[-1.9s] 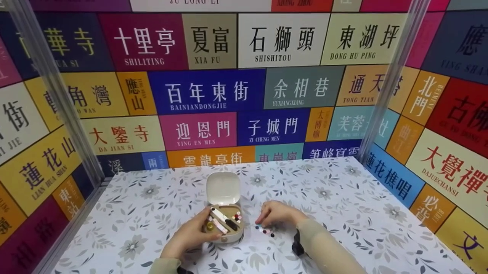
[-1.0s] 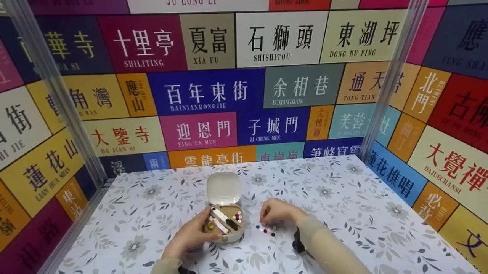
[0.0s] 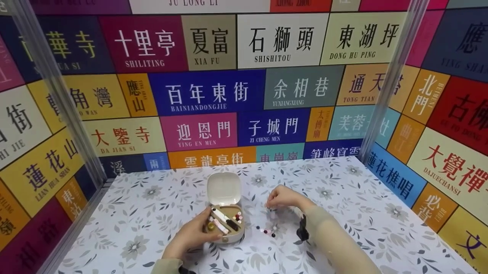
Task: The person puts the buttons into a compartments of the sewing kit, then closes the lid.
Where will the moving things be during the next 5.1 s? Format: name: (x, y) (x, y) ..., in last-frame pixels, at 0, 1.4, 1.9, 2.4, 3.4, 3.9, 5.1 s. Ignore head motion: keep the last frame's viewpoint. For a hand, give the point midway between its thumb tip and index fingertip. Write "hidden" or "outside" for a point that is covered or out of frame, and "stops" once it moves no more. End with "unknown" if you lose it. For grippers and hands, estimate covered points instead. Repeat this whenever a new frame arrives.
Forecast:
pale blue button: (268, 210) (258, 207) (252, 208) (245, 209) hidden hidden hidden
right hand: (272, 202) (261, 200) (256, 201) (249, 201) (236, 209) (235, 209) (265, 210)

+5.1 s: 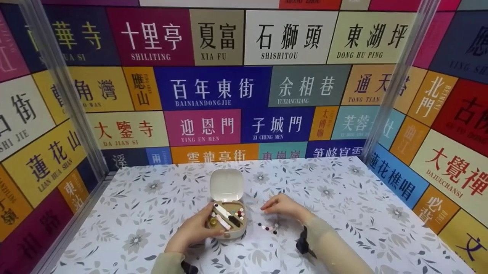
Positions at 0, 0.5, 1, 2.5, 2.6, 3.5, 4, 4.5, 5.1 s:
dark green button: (274, 232) (274, 232) (275, 232) (275, 231) (275, 230) (275, 214) (273, 214) (267, 212) (251, 206)
right hand: (268, 207) (279, 223) (279, 226) (280, 224) (280, 224) (281, 209) (279, 209) (273, 207) (258, 200)

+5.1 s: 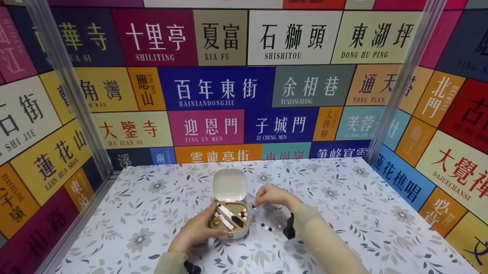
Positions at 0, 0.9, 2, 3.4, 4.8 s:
dark green button: (254, 206) (241, 208) stops
right hand: (260, 201) (247, 204) (248, 205) (278, 222) (279, 219)

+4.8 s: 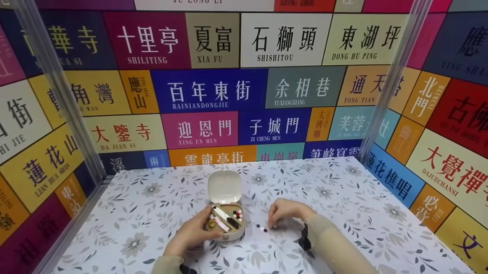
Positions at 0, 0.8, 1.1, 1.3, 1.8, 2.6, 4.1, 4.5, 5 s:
pink button: (271, 229) (267, 211) (266, 209) (263, 209) (252, 208) (240, 208) stops
right hand: (275, 220) (272, 203) (270, 203) (268, 203) (256, 203) (244, 202) (245, 202) (261, 206) (270, 223)

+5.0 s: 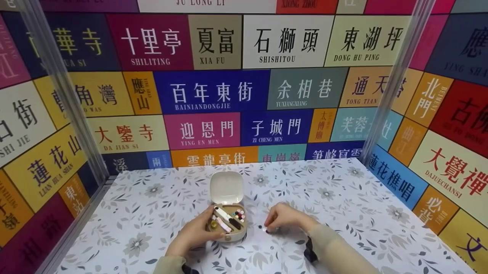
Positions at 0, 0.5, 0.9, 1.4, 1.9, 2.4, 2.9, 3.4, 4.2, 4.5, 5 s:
dark red button: (267, 231) (267, 231) (267, 230) (267, 230) (269, 216) (264, 204) (263, 201) (262, 200) (253, 201) (247, 204) (240, 207)
right hand: (272, 224) (272, 226) (272, 225) (272, 224) (274, 210) (268, 199) (268, 196) (267, 195) (258, 196) (253, 199) (246, 201)

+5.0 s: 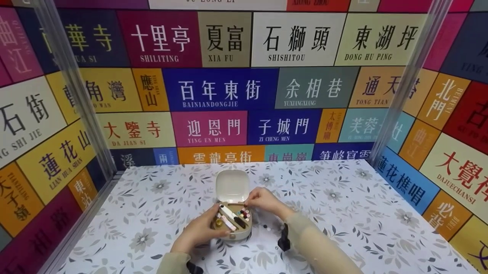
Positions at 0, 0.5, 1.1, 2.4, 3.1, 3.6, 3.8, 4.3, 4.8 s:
dark red button: (246, 205) (241, 207) (236, 210) hidden hidden hidden hidden hidden hidden
right hand: (251, 200) (246, 202) (241, 204) (264, 204) (274, 222) (274, 221) (272, 221) (275, 223) (277, 223)

